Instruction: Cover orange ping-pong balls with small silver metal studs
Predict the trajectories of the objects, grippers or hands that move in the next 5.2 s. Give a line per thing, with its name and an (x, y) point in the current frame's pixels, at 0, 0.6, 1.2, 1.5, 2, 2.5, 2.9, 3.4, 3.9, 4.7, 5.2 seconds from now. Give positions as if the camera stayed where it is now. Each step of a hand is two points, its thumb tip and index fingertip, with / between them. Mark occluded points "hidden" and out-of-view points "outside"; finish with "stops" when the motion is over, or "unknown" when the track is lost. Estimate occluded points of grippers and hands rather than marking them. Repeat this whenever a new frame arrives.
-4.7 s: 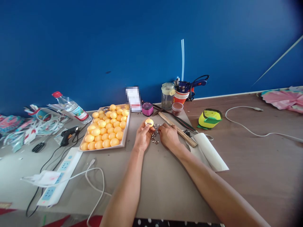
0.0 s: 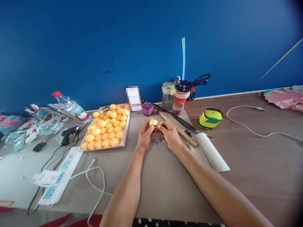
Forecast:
left hand: (154, 126)/(153, 120) (149, 124)/(150, 118) (149, 124)/(151, 118) (149, 124)/(151, 118) (150, 124)/(151, 119) (151, 124)/(152, 120) (151, 124)/(153, 119) (152, 125)/(152, 119) (153, 125)/(154, 120) (149, 123)/(151, 120) (147, 122)/(150, 122)
right hand: (157, 126)/(159, 127) (162, 125)/(161, 125) (162, 129)/(161, 131) (162, 125)/(160, 126) (159, 124)/(160, 124) (157, 125)/(159, 126) (157, 126)/(158, 127) (157, 126)/(159, 126) (157, 126)/(159, 125) (161, 130)/(161, 131) (161, 130)/(160, 129)

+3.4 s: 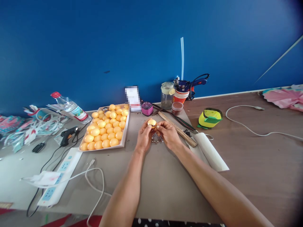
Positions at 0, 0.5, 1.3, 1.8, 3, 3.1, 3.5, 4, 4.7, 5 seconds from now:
left hand: (151, 125)/(151, 119) (152, 125)/(153, 120) (148, 123)/(150, 120) (146, 122)/(149, 122) (145, 122)/(149, 122) (146, 122)/(149, 121) (146, 123)/(149, 123) (148, 123)/(151, 123) (151, 124)/(153, 122) (151, 125)/(153, 122)
right hand: (156, 126)/(158, 126) (156, 126)/(159, 125) (160, 130)/(160, 130) (160, 130)/(160, 129) (161, 130)/(159, 131) (162, 130)/(160, 130) (158, 126)/(158, 127) stops

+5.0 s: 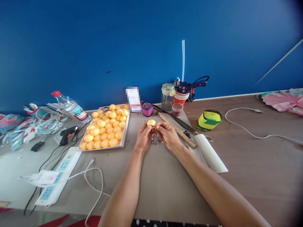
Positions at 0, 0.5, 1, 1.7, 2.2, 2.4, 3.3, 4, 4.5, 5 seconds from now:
left hand: (151, 125)/(153, 123) (152, 125)/(153, 123) (152, 125)/(153, 123) (154, 126)/(153, 124) (149, 124)/(151, 123) (148, 124)/(151, 123) (149, 125)/(149, 117) (150, 125)/(150, 118) (151, 126)/(151, 119) (153, 127)/(152, 123)
right hand: (156, 126)/(157, 127) (155, 127)/(156, 128) (156, 126)/(157, 127) (156, 126)/(159, 127) (162, 123)/(161, 123) (163, 129)/(162, 126) (162, 133)/(161, 134) (160, 124)/(161, 124) (157, 126)/(159, 126) (156, 126)/(157, 127)

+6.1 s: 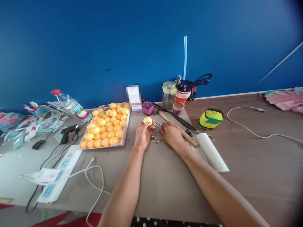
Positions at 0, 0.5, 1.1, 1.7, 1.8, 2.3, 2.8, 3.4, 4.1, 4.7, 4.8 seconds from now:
orange ping-pong ball with silver studs: (148, 121) (148, 121) (148, 122) (150, 122) (151, 122) (152, 123) (152, 123) (152, 123) (154, 123) (149, 122) (149, 122)
left hand: (148, 122)/(149, 121) (148, 123)/(150, 121) (149, 123)/(150, 121) (150, 123)/(152, 122) (151, 124)/(153, 122) (152, 125)/(154, 123) (153, 125)/(155, 123) (151, 124)/(154, 123) (153, 125)/(156, 123) (147, 124)/(150, 117) (147, 125)/(150, 116)
right hand: (161, 129)/(161, 128) (162, 129)/(160, 131) (158, 125)/(159, 127) (159, 123)/(160, 125) (158, 123)/(159, 125) (157, 124)/(158, 126) (157, 124)/(158, 126) (163, 121)/(161, 119) (158, 124)/(159, 121) (160, 132)/(161, 130) (161, 131)/(161, 131)

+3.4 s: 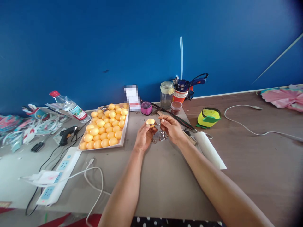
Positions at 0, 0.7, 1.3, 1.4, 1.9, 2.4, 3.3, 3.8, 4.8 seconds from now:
left hand: (150, 124)/(153, 123) (152, 125)/(155, 123) (146, 124)/(149, 117) (146, 125)/(148, 116) (148, 126)/(146, 115) (149, 125)/(149, 117) (152, 126)/(151, 120) stops
right hand: (161, 121)/(160, 118) (157, 123)/(157, 121) (159, 131)/(160, 130) (160, 131)/(160, 130) (163, 131)/(161, 130) (161, 123)/(161, 124) (159, 123)/(160, 124) stops

